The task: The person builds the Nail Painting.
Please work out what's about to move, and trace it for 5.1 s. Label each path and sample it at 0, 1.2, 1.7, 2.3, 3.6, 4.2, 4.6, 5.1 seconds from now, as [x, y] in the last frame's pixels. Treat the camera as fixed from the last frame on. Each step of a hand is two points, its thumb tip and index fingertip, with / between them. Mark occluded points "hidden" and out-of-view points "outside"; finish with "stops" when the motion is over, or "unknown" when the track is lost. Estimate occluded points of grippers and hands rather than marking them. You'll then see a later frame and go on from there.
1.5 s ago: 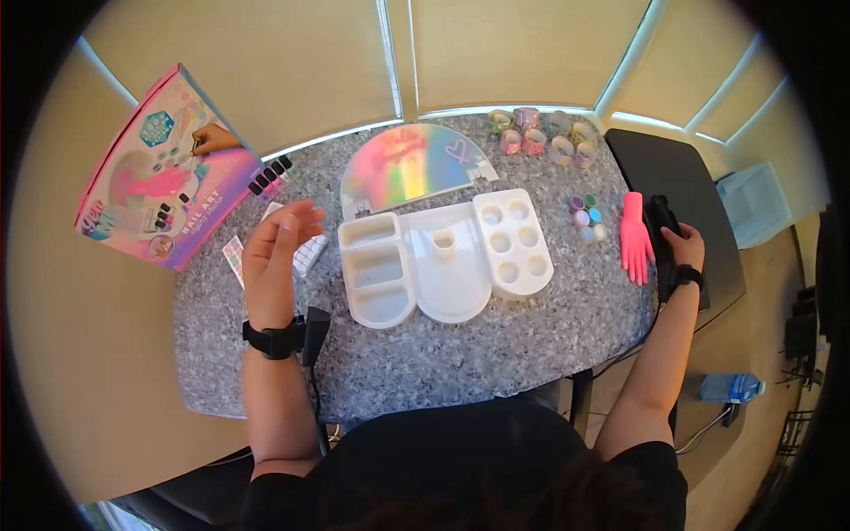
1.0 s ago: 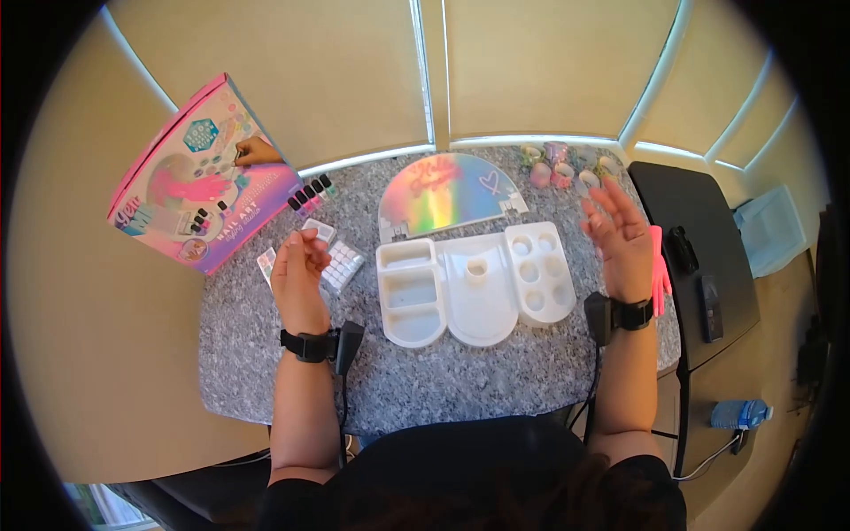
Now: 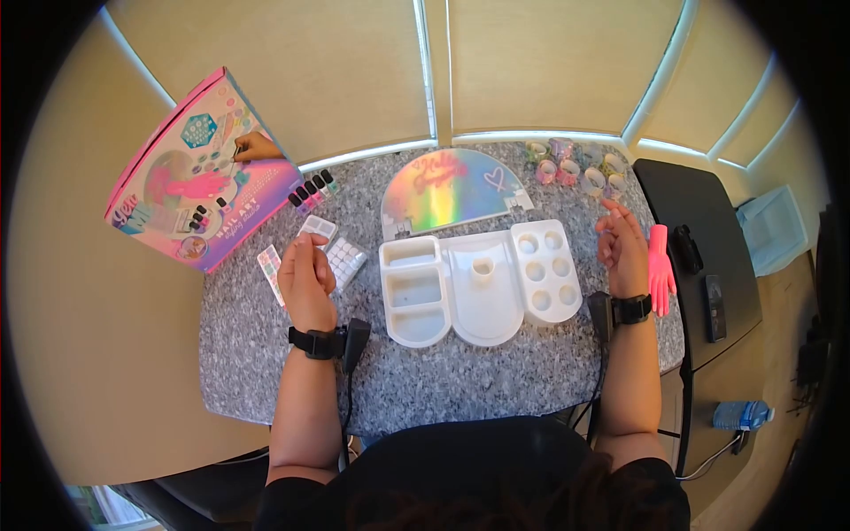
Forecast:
purple glitter pot: [606, 231] [606, 231] [606, 231] [606, 231] [529, 242] stops
green glitter pot: [617, 233] [617, 233] [617, 233] [617, 233] [617, 233] [616, 225] [608, 222] [556, 235]
left hand: [297, 232]/[320, 239] [302, 231]/[324, 240] [302, 231]/[325, 238] [299, 233]/[323, 239] [312, 232]/[335, 241] [320, 233]/[342, 241] [322, 233]/[343, 241] [386, 253]/[388, 245]
right hand: [614, 207]/[603, 199] [607, 210]/[593, 206] [606, 210]/[591, 207] [600, 234]/[609, 217] [532, 247]/[523, 233] [611, 231]/[617, 218] [601, 227]/[607, 214] [559, 241]/[554, 223]

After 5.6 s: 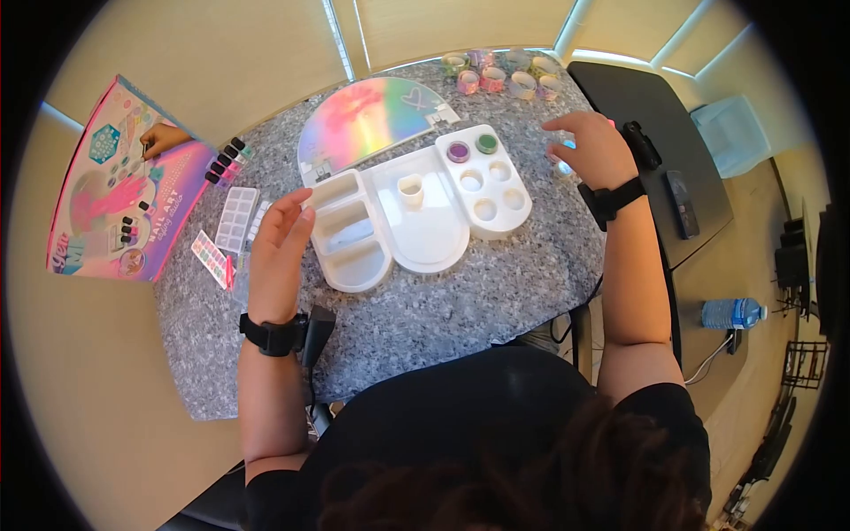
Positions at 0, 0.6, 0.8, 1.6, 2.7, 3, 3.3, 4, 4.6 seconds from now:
pink glitter pot: [554, 155] [546, 141] [492, 170] [481, 187] stops
turquoise glitter pot: [568, 146] [568, 146] [568, 146] [563, 144] [513, 168] [513, 166] [510, 184] stops
silver glitter pot: [566, 169] [566, 169] [566, 169] [566, 169] [566, 169] [566, 169] [566, 169] [502, 203] [490, 224]
left hand: [309, 208]/[308, 190] [319, 242]/[310, 212] [348, 257]/[338, 214] [348, 273]/[344, 220] stops
right hand: [552, 145]/[550, 125] [542, 144]/[543, 133] [497, 176]/[487, 162] [563, 150]/[569, 135] [524, 174]/[519, 167] [519, 174]/[521, 170] [573, 171]/[569, 148] [503, 216]/[499, 190] [566, 165]/[561, 144]

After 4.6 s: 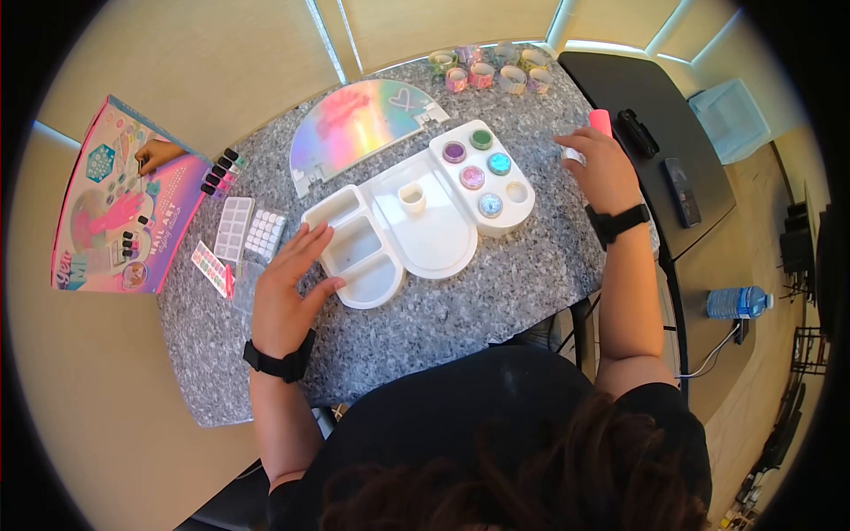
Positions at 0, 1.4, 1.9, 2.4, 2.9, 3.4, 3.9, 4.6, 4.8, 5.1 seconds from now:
white glitter pot: [571, 155] [515, 192] [505, 230] stops
purple nail polish bottle: [211, 191] [211, 191] [211, 191] [211, 189] [306, 248] stops
light pink nail polish bottle: [218, 183] [218, 183] [218, 183] [218, 183] [218, 183] [218, 183] [216, 178] [326, 246] stops
right hand: [559, 159]/[553, 137] [521, 202]/[524, 182] [516, 223]/[517, 198] [512, 239]/[520, 213] [508, 235]/[519, 213] [508, 236]/[517, 214] [510, 239]/[522, 218] stops

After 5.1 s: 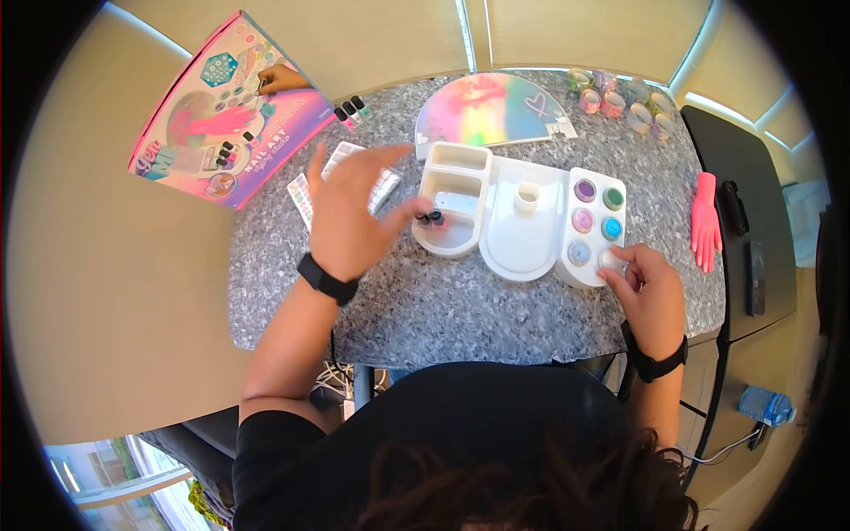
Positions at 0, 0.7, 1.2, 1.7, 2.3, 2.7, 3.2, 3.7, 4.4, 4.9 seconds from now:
white nail studio tray: [522, 216] [522, 210] [526, 213] [525, 215] [529, 216] [531, 217] [532, 217] [529, 217] [535, 212] [550, 217]
hot pink nail polish bottle: [345, 118] [358, 117] [453, 217] [446, 233] stops
pale green nail polish bottle: [353, 113] [353, 113] [353, 113] [350, 112] [346, 112] [461, 222] [458, 223] [457, 233] stops
teal nail polish bottle: [361, 108] [361, 108] [361, 108] [361, 108] [361, 108] [361, 108] [361, 108] [361, 108] [433, 251] [437, 238]
left hand: [422, 196]/[416, 156] [347, 112]/[340, 103] [451, 221]/[453, 206] [380, 118]/[365, 103] [352, 107]/[340, 104] [455, 221]/[459, 208] [463, 228]/[461, 213] [364, 102]/[342, 90] [419, 258]/[424, 239] [437, 246]/[439, 226]

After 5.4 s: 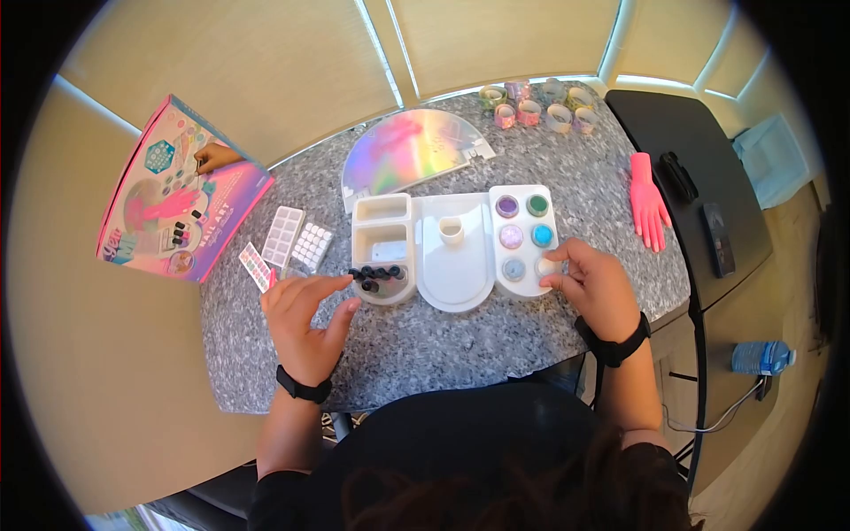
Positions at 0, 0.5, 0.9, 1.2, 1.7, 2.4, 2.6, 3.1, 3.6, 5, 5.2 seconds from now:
white nail studio tray: [453, 248] [399, 262] [399, 247] stops
green patterned nail foil roll: [493, 97] [493, 97] [493, 97] [493, 97] [487, 100] [497, 166] [519, 197] [481, 282] [467, 310] [467, 323] [463, 322]
lilac patterned nail foil roll: [518, 92] [518, 92] [518, 92] [509, 92] [515, 108] [528, 145] [548, 192] [511, 251] [488, 280] [470, 320] [462, 320]
left hand: [357, 298]/[345, 280] [341, 319]/[325, 296] [332, 328]/[320, 311] [322, 348]/[313, 333] [324, 343]/[316, 329] [357, 331]/[317, 291] [355, 317]/[317, 274] [361, 313]/[326, 277] [444, 340]/[461, 313] [430, 339]/[433, 332] [434, 341]/[441, 327]
right hand: [543, 280]/[556, 261] [529, 244]/[531, 221] [513, 156]/[498, 133] [511, 94]/[501, 84] [507, 86]/[498, 87] [526, 178]/[522, 162] [534, 238]/[534, 201] [520, 280]/[506, 271] [496, 311]/[482, 307] [484, 351]/[493, 338] [487, 348]/[485, 329]

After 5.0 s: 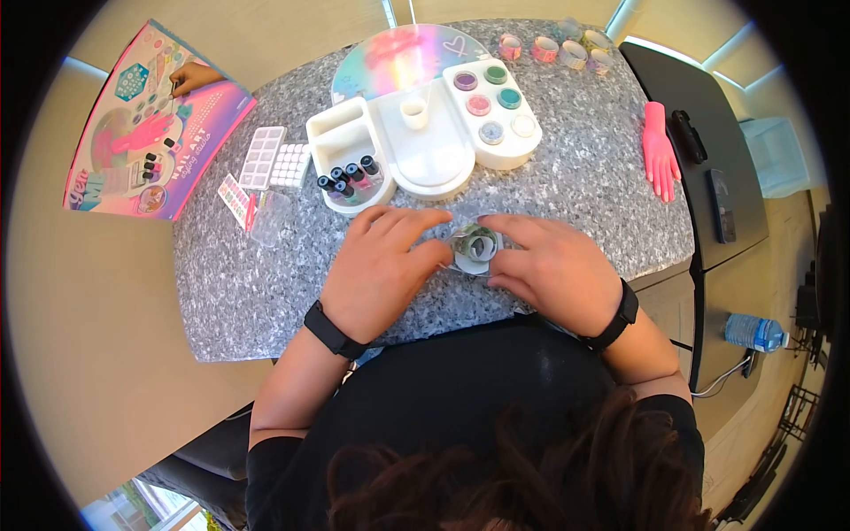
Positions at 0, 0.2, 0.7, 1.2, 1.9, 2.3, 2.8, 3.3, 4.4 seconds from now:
green patterned nail foil roll: [475, 248] [471, 248] [471, 242] [471, 242] [471, 242] [472, 241] [473, 239] [471, 239] [442, 248]
lilac patterned nail foil roll: [479, 246] [470, 245] [470, 240] [470, 240] [470, 240] [470, 242] [469, 244] [468, 242] [445, 248]
blue patterned nail foil roll: [567, 31] [567, 31] [567, 31] [567, 29] [468, 53] [445, 250] [454, 255] [451, 265] [437, 252]
left hand: [432, 266]/[438, 256] [437, 268]/[447, 252] [407, 252]/[438, 247] [413, 268]/[425, 249] [388, 235]/[382, 197] [413, 245]/[430, 226] [418, 254]/[432, 246] [424, 286]/[426, 256] [432, 268]/[441, 186]
right hand: [495, 280]/[506, 267] [497, 278]/[497, 256] [542, 178]/[539, 148] [565, 35]/[567, 33] [497, 56]/[484, 48] [490, 260]/[473, 249] [501, 266]/[504, 249] [502, 281]/[503, 253] [474, 261]/[456, 245]

